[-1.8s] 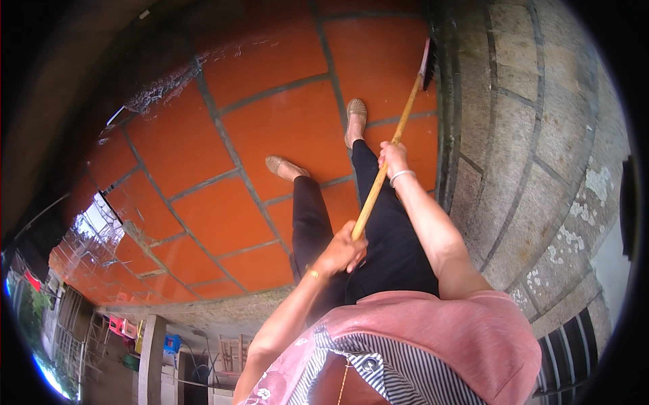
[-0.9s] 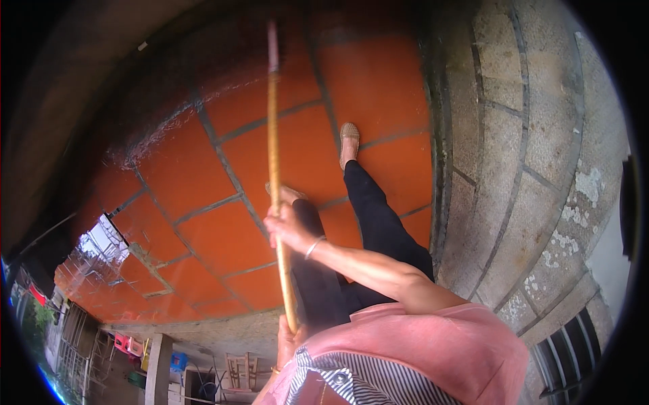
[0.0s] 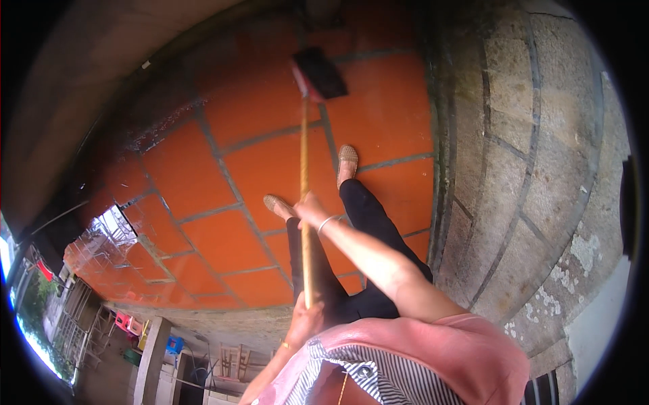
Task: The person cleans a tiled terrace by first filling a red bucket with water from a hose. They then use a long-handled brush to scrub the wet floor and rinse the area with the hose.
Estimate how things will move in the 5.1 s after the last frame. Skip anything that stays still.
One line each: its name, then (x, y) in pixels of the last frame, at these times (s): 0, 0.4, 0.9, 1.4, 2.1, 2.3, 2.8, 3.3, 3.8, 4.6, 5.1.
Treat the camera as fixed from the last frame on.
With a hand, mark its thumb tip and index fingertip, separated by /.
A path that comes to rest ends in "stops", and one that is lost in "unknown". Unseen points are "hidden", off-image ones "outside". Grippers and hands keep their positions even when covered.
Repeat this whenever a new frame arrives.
long wooden-handled broom with pink head: (304, 172) (253, 192) (377, 116) (196, 209) (291, 229) (242, 255) (196, 251) (256, 171) (134, 216) (163, 178) (141, 209)
left hand: (322, 304)/(318, 297) (309, 332)/(301, 325) (377, 216)/(374, 208) (228, 301)/(226, 297) (280, 315)/(279, 307) (250, 340)/(250, 330) (236, 345)/(229, 332) (236, 257)/(241, 246) (178, 293)/(168, 282) (165, 257)/(170, 243) (193, 300)/(189, 287)
right hand: (295, 205)/(299, 203) (257, 240)/(264, 235) (376, 115)/(376, 117) (202, 219)/(204, 219) (296, 222)/(301, 225) (248, 256)/(250, 257) (196, 262)/(203, 258) (274, 159)/(278, 159) (144, 226)/(149, 224) (182, 169)/(184, 170) (150, 225)/(155, 220)

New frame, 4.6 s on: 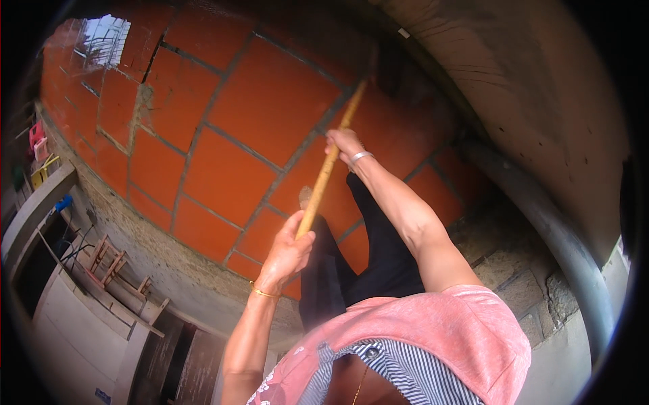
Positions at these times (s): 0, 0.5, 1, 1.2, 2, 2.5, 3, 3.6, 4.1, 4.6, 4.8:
long wooden-handled broom with pink head: (338, 140) (284, 129) (390, 163) (364, 146) (211, 52) (264, 139) (216, 102) (252, 109) (212, 28) outside outside
left hand: (316, 232)/(311, 212) (294, 280)/(277, 256) (342, 231)/(346, 211) (315, 221)/(318, 202) (198, 119)/(201, 107) (250, 306)/(253, 296) (220, 204)/(218, 204) (249, 254)/(248, 252) (202, 93)/(203, 98) outside outside
right hand: (328, 132)/(331, 136) (269, 150)/(278, 151) (383, 162)/(383, 164) (360, 149)/(359, 151) (215, 47)/(217, 50) (240, 185)/(244, 186) (224, 106)/(224, 113) (251, 138)/(253, 138) (228, 38)/(229, 40) outside outside

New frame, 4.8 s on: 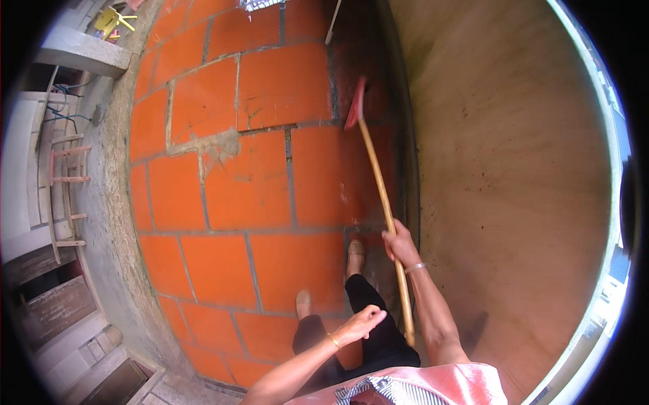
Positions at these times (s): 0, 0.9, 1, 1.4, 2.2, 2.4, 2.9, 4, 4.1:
long wooden-handled broom with pink head: (385, 202) (352, 283) (369, 253) (364, 203) (413, 218) (381, 219) (348, 244) (365, 75) (364, 75)
left hand: (381, 311)/(378, 311) (367, 278)/(363, 281) (385, 252)/(381, 256) (388, 215)/(374, 209) (429, 217)/(417, 213) (397, 223)/(383, 217) (359, 241)/(346, 238) (375, 90)/(363, 89) (376, 85)/(364, 84)
right hand: (384, 234)/(384, 224) (381, 311)/(374, 301) (398, 286)/(394, 271) (396, 268)/(397, 242) (435, 279)/(438, 253) (416, 291)/(415, 262) (408, 298)/(399, 279) (429, 149)/(423, 138) (431, 149)/(426, 137)

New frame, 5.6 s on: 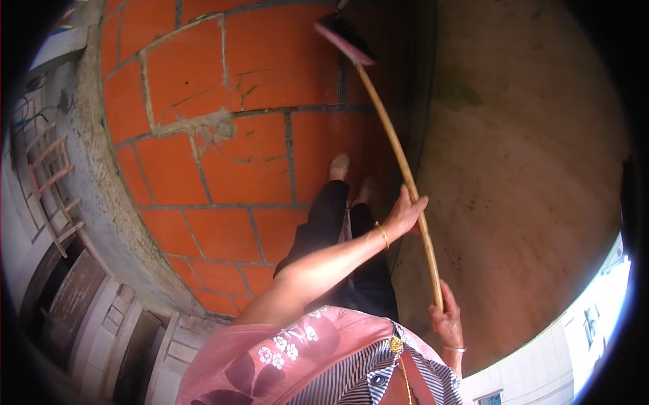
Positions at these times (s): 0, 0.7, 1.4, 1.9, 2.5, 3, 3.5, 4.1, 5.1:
long wooden-handled broom with pink head: (400, 157) (412, 62) (405, 20) (393, 46) (395, 9) (366, 147) (406, 42) (345, 115) (315, 3)
left hand: (425, 197)/(412, 191) (418, 75)/(413, 77) (420, 47)/(410, 46) (411, 98)/(398, 91) (405, 43)/(394, 39) (371, 189)/(365, 181) (407, 57)/(399, 51) (372, 175)/(363, 167) (342, 47)/(326, 44)
right hand: (434, 307)/(439, 282) (442, 151)/(444, 138) (448, 100)/(451, 85) (408, 173)/(422, 156) (393, 115)/(401, 109) (363, 289)/(376, 271) (418, 128)/(428, 110) (385, 286)/(396, 262) (339, 61)/(346, 66)

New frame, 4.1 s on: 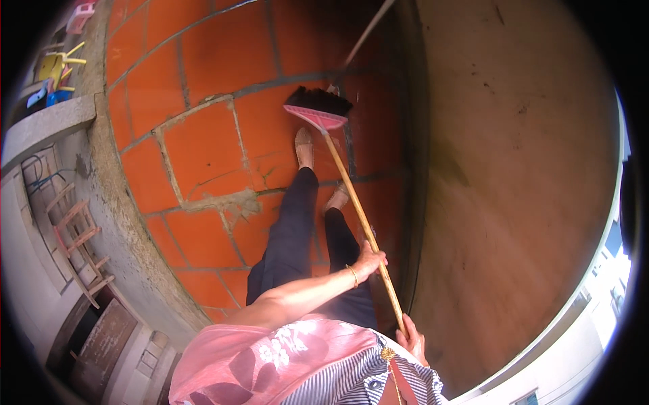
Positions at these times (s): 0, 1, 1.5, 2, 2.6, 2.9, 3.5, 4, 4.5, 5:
long wooden-handled broom with pink head: (358, 208) (320, 108) (339, 56) (344, 103) (322, 105) (317, 71) (289, 45) (311, 12) (323, 3) (337, 19)
left hand: (383, 252)/(375, 246) (350, 157)/(336, 149) (357, 102)/(343, 88) (353, 155)/(343, 146) (342, 159)/(327, 142) (340, 111)/(327, 104) (310, 73)/(299, 68) (322, 41)/(315, 34) (331, 40)/(324, 34) (336, 41)/(334, 35)
right hand: (398, 334)/(405, 317) (354, 214)/(358, 201) (353, 169)/(362, 158) (344, 215)/(350, 207) (341, 231)/(351, 213) (339, 165)/(347, 155) (300, 112)/(310, 105) (296, 55)/(306, 52) (316, 52)/(323, 51) (310, 82)/(315, 81)

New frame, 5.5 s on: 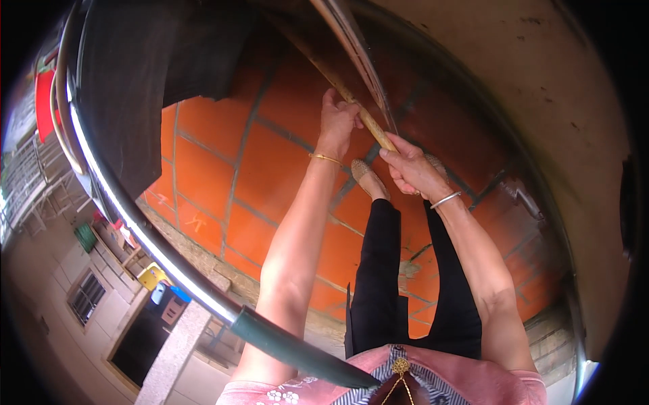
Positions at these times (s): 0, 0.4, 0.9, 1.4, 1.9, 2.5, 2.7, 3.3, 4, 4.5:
long wooden-handled broom with pink head: (330, 77) (332, 82) (371, 167) (349, 132) (328, 139) (379, 186) (404, 186) (270, 174) (246, 180) (418, 177)
left hand: (358, 105)/(337, 88) (355, 98)/(337, 84) (363, 136)/(360, 135) (390, 137)/(388, 137) (354, 136)/(350, 135) (438, 192)/(434, 191) (472, 192)/(452, 190) (317, 166)/(313, 166) (275, 166)/(275, 168) (464, 185)/(452, 183)
right hand: (385, 152)/(383, 137) (378, 150)/(380, 130) (401, 237)/(402, 203) (456, 246)/(450, 212) (408, 239)/(404, 203) (513, 300)/(510, 261) (524, 298)/(522, 259) (367, 242)/(361, 214) (310, 245)/(306, 216) (489, 320)/(498, 277)

